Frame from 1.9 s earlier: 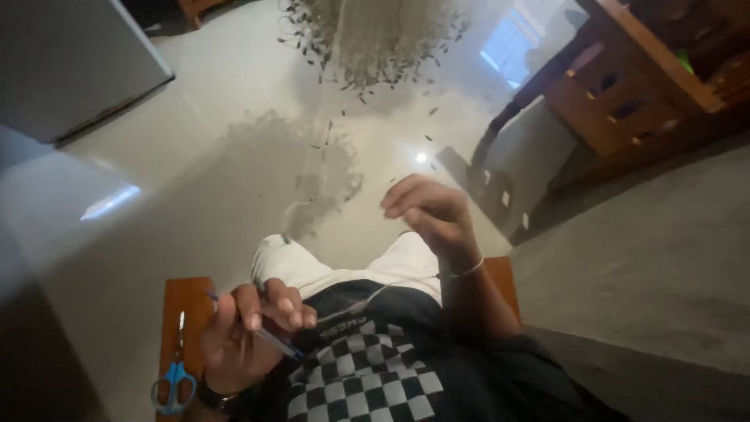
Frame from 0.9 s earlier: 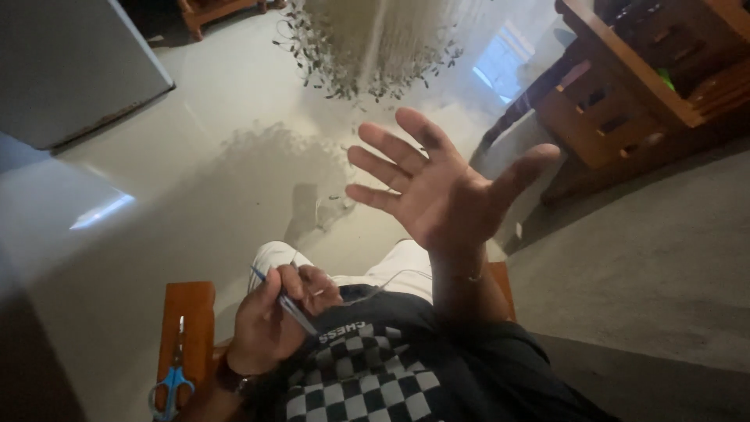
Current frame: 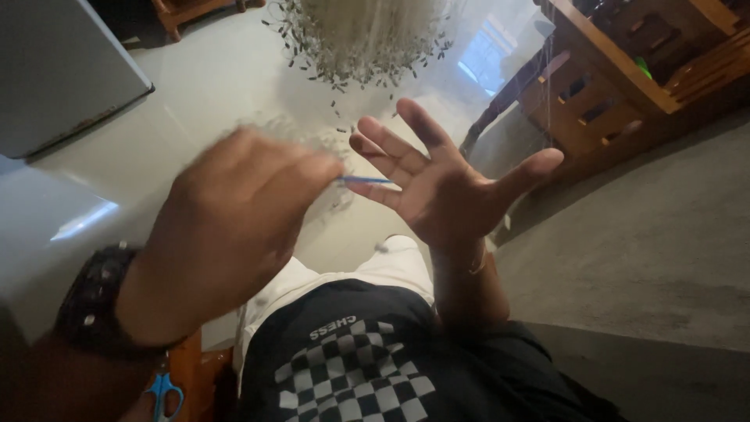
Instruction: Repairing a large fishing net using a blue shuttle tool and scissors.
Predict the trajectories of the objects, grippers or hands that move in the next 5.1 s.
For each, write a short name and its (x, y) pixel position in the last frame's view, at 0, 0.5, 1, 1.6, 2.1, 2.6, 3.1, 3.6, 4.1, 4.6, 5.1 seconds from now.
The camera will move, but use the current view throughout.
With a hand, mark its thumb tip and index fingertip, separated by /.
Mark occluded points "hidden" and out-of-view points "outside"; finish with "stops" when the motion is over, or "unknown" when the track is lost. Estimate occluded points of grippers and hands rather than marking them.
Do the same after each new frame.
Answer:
blue netting shuttle: (349, 181) (402, 121) (402, 134) (421, 106) (315, 232) (340, 257) (377, 274) (369, 267) (368, 258) (360, 260) (386, 265)
large weighted fishing net: (361, 35) (371, 31) (364, 35) (367, 26) (360, 31) (360, 29) (363, 28) (365, 32) (360, 34) (361, 38) (378, 32)
left hand: (295, 182)/(336, 167) (339, 143)/(383, 117) (367, 158)/(387, 132) (432, 118)/(435, 79) (341, 241)/(372, 225) (376, 248)/(367, 209) (396, 273)/(403, 271) (391, 260)/(395, 261) (389, 251)/(393, 252) (385, 246)/(389, 249) (411, 250)/(415, 247)
right hand: (555, 158)/(402, 106) (570, 167)/(407, 105) (562, 172)/(400, 102) (557, 154)/(435, 123) (501, 136)/(438, 129) (535, 144)/(444, 114) (573, 149)/(469, 107) (591, 168)/(506, 119) (594, 171)/(519, 128) (555, 181)/(517, 184) (527, 205)/(530, 205)

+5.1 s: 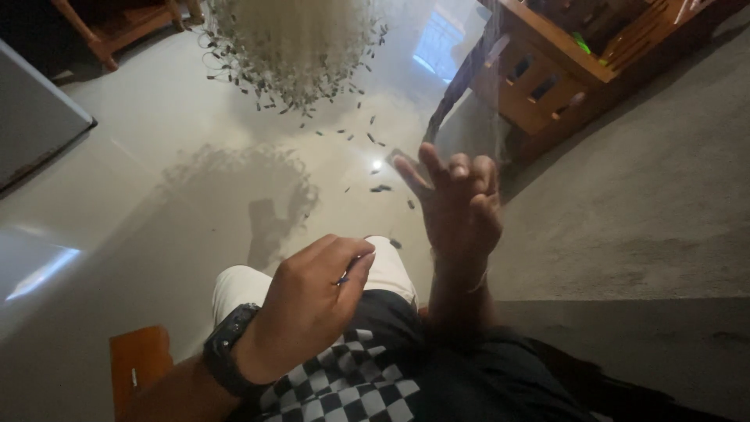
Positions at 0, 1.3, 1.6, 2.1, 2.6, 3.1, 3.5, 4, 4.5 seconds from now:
blue netting shuttle: (345, 277) (362, 175) (379, 180) (385, 182) (431, 187) (361, 252) (369, 287) (359, 259) (369, 231)
large weighted fishing net: (295, 47) (320, 45) (320, 47) (315, 41) (303, 35) (296, 40) stops
left hand: (368, 258)/(372, 254) (350, 198)/(368, 152) (368, 184)/(386, 167) (380, 196)/(399, 168) (420, 180)/(427, 176) (356, 225)/(339, 179) (374, 248)/(352, 244) (392, 208)/(394, 202) (396, 200)/(389, 184)
right hand: (471, 199)/(474, 197) (419, 197)/(437, 197) (411, 206)/(430, 200) (404, 201)/(426, 197) (390, 210)/(421, 189) (401, 193)/(418, 185) (414, 193)/(424, 186) (427, 191)/(439, 182) (426, 191)/(437, 183)

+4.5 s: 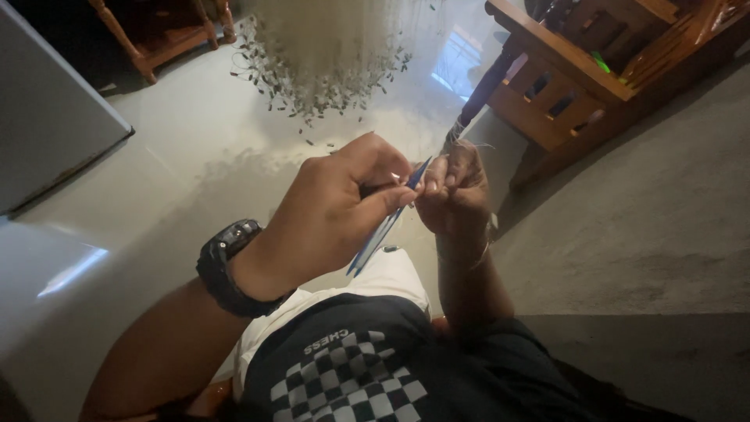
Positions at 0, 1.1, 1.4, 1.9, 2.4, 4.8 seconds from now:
blue netting shuttle: (386, 223) (298, 181) (259, 248) (279, 285) (261, 333) (295, 343)
large weighted fishing net: (322, 52) (324, 49) (329, 52) (338, 49) stops
left hand: (412, 194)/(406, 179) (306, 204)/(330, 195) (323, 247)/(320, 242) (323, 286)/(326, 285) (323, 309)/(332, 304) (336, 349)/(343, 348)
right hand: (440, 191)/(451, 184) (422, 190)/(439, 183) (426, 190)/(437, 185) (427, 187)/(438, 181) (424, 182)/(439, 180) (470, 164)/(425, 147)

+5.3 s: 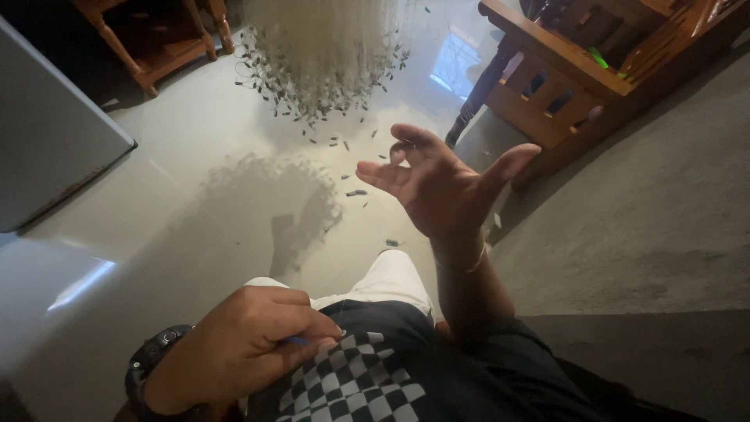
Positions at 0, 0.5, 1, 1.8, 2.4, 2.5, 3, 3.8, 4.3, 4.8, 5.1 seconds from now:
blue netting shuttle: (295, 340) (299, 337) (309, 336) (326, 201) (379, 174) (381, 174) (426, 165) (382, 244) (405, 296) (391, 279) (391, 248)
large weighted fishing net: (322, 53) (316, 57) (312, 58) (315, 58) (324, 59) (323, 59) (325, 57) (316, 62) (309, 65) (312, 66) (316, 65)
left hand: (330, 343)/(340, 345) (333, 343)/(340, 344) (342, 340)/(343, 342) (326, 214)/(345, 187) (374, 177)/(390, 166) (388, 182)/(396, 164) (418, 180)/(429, 155) (386, 231)/(369, 201) (419, 275)/(402, 266) (398, 259)/(378, 252) (396, 223)/(374, 227)
right hand: (534, 154)/(398, 132) (531, 147)/(427, 173) (439, 164)/(443, 170) (411, 182)/(431, 187) (414, 181)/(434, 186) (412, 183)/(431, 185) (398, 180)/(406, 186) (420, 172)/(441, 171) (433, 170)/(452, 168) stops

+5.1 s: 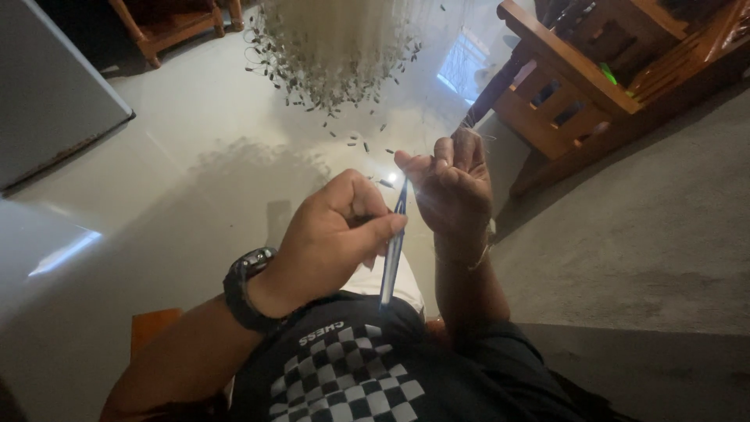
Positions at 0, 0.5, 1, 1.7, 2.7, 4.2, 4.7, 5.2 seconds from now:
blue netting shuttle: (394, 246) (370, 171) (226, 145) (349, 311) (361, 317) hidden hidden hidden
blue-handled scissors: hidden hidden hidden hidden (154, 355) (154, 355) (154, 355) (239, 288)
left hand: (401, 221)/(379, 223) (352, 151)/(358, 139) (253, 175)/(255, 153) (333, 319)/(347, 320) (373, 331)/(351, 327) (238, 378)/(215, 343) unknown
right hand: (441, 171)/(462, 172) (441, 175)/(462, 177) (430, 176)/(451, 176) (424, 175)/(442, 177) (416, 175)/(435, 178) (454, 167)/(456, 169) (440, 162)/(443, 163) (441, 157)/(444, 166)

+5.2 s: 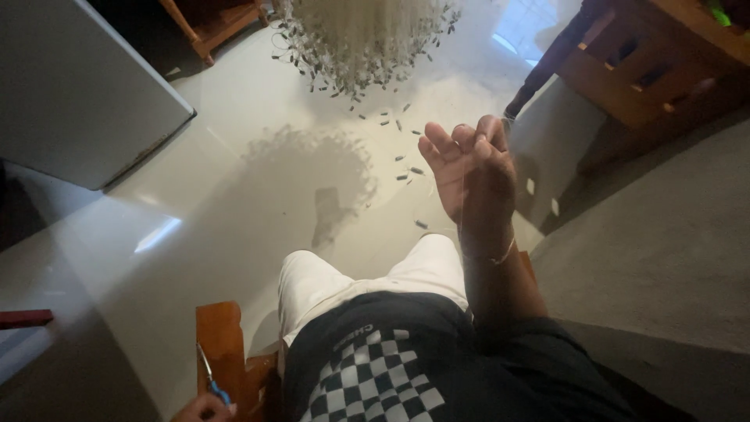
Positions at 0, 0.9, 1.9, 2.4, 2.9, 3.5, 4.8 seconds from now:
blue-handled scissors: (270, 283) (399, 176) (328, 237) hidden hidden hidden (197, 387)
large weighted fishing net: (363, 40) (354, 33) (362, 40) (352, 53) (382, 14) (362, 76) (371, 33)
right hand: (477, 143)/(482, 152) (496, 142)/(497, 148) (506, 133)/(500, 139) (518, 124)/(515, 129) (504, 131)/(496, 137) (488, 118)/(478, 108) (491, 106)/(486, 106)

